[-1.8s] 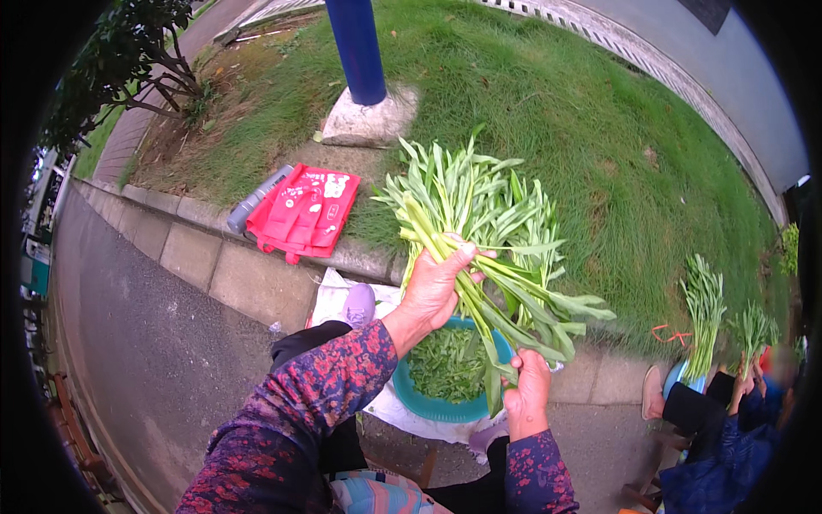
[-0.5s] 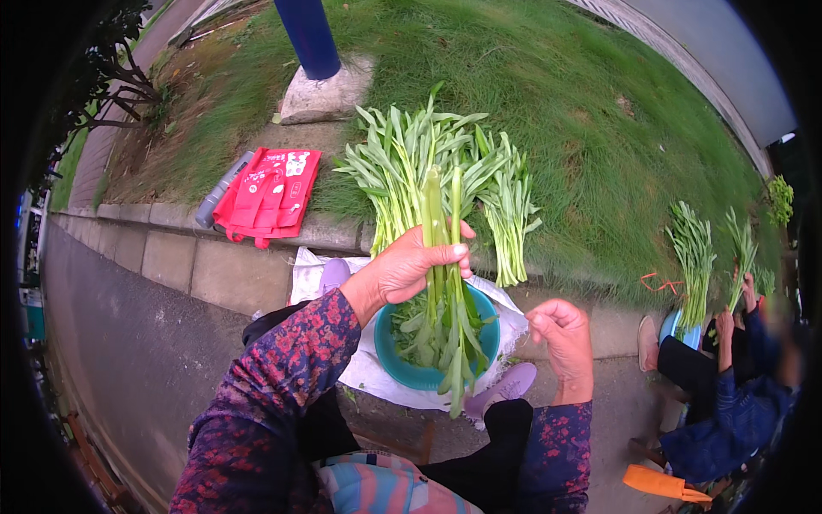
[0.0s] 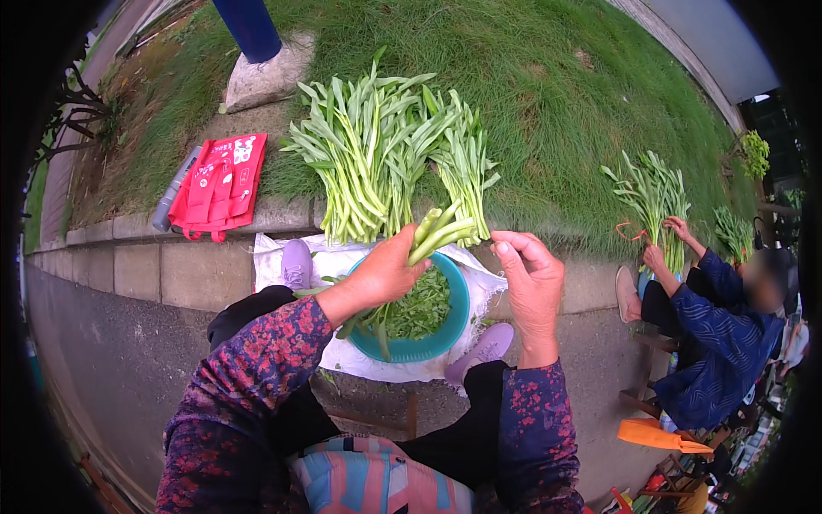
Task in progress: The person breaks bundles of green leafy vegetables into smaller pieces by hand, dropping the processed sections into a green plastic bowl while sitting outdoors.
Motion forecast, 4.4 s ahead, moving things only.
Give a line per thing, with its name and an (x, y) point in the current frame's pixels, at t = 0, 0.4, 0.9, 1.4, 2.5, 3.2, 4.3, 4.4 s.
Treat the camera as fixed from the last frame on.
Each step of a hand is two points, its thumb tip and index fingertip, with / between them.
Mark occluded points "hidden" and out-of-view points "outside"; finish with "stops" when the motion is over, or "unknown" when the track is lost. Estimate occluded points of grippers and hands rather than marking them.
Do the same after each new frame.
bunch of water spinach stalks: (401, 267) (396, 267) (383, 270) (398, 283) (374, 265) (406, 295) (396, 276) (399, 278)
left hand: (429, 262)/(421, 241) (422, 269)/(415, 246) (409, 267)/(404, 247) (431, 293)/(422, 259) (400, 277)/(425, 247) (426, 292)/(447, 282) (436, 262)/(433, 264) (441, 264)/(439, 265)
right hand: (499, 245)/(497, 236) (489, 251)/(489, 243) (480, 259)/(484, 254) (481, 251)/(486, 252) (461, 277)/(461, 281) (462, 268)/(452, 244) (504, 230)/(486, 227) (497, 229)/(477, 226)

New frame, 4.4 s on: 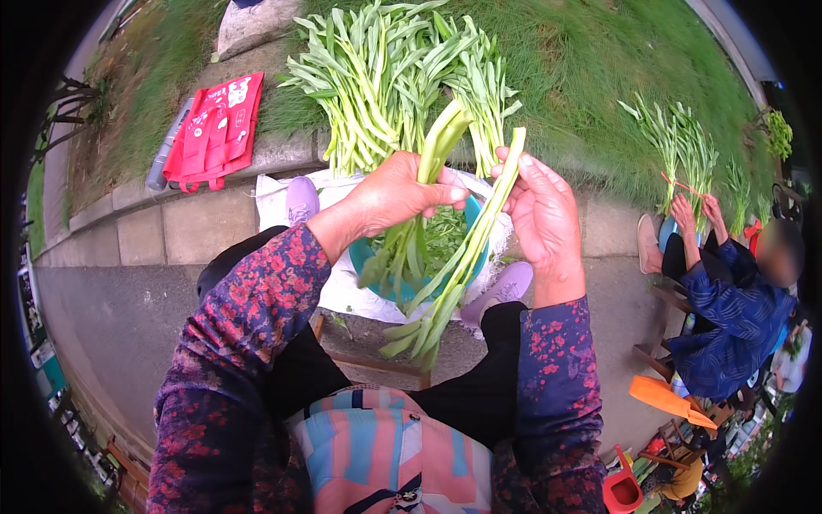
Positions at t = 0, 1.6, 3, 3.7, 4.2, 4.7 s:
bunch of water spinach stalks: (414, 208) (368, 180) (375, 154) (422, 204) (426, 195) (429, 192)
left hand: (462, 192)/(460, 194) (399, 195)/(426, 177) (389, 106)/(378, 110) (439, 137)/(449, 131) (441, 140)/(460, 131) (450, 149)/(467, 137)
right hand: (528, 155)/(504, 151) (497, 208)/(500, 208) (503, 245)/(503, 248) (520, 184)/(512, 168) (493, 190)/(491, 188) (478, 192)/(474, 190)

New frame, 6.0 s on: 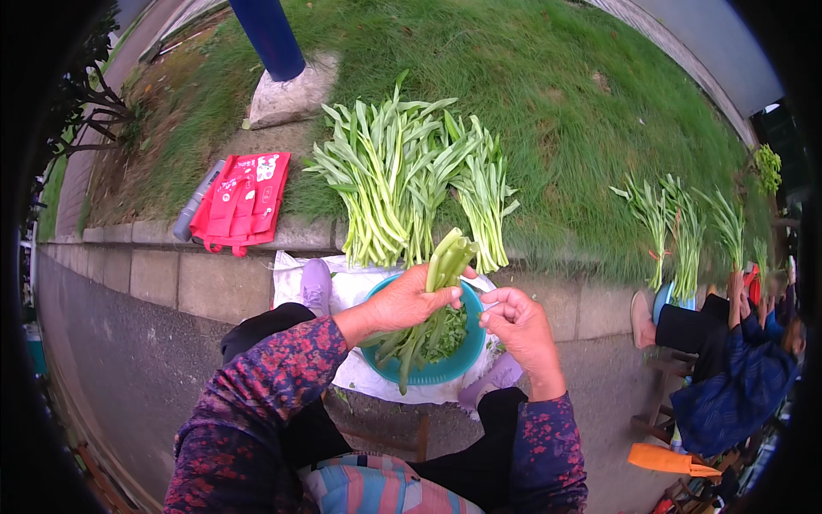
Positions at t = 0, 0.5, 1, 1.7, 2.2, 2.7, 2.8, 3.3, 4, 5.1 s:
bunch of water spinach stalks: (430, 302) (427, 306) (427, 294) (425, 303) (414, 306) (401, 314) (398, 314) (399, 309) (402, 310) (458, 291)
left hand: (460, 292)/(473, 278) (460, 304)/(469, 292) (456, 299)/(460, 287) (452, 313)/(454, 304) (440, 322)/(441, 313) (428, 330)/(434, 311) (422, 331)/(428, 311) (420, 320)/(434, 292) (435, 318)/(437, 302) (464, 249)/(471, 231)
right hand: (485, 313)/(483, 311) (477, 315)/(474, 311) (492, 298)/(488, 297) (504, 295)/(506, 289) (492, 304)/(496, 300) (483, 308)/(492, 308) (481, 313)/(491, 313) (479, 309)/(490, 310) (514, 290)/(521, 293) (444, 320)/(461, 296)

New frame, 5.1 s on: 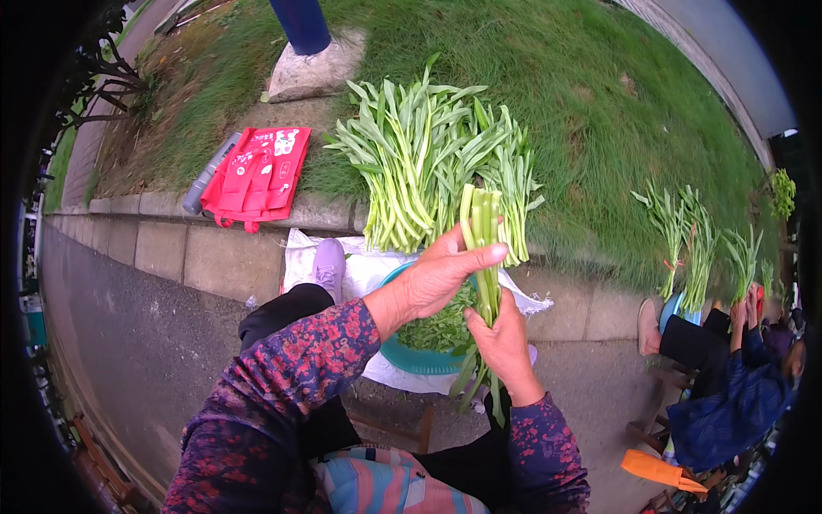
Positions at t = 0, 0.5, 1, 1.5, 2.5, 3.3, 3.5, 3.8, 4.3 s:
bunch of water spinach stalks: (485, 285) (470, 288) (466, 299) (463, 300) (468, 318) (447, 278) (456, 282) (461, 290) (475, 291)
left hand: (499, 245)/(504, 225) (478, 238)/(490, 228) (496, 281)/(501, 270) (497, 289)/(498, 271) (498, 293)/(504, 287) (455, 214)/(465, 205) (463, 223)/(473, 212) (476, 235)/(482, 226) (486, 235)/(497, 230)
right hand: (467, 314)/(485, 290) (462, 317)/(490, 284) (515, 278)/(517, 272) (512, 278)/(514, 276) (522, 275)/(525, 277) (512, 305)/(513, 305) (509, 295)/(501, 285) (509, 290)/(503, 292) (511, 289)/(508, 273)

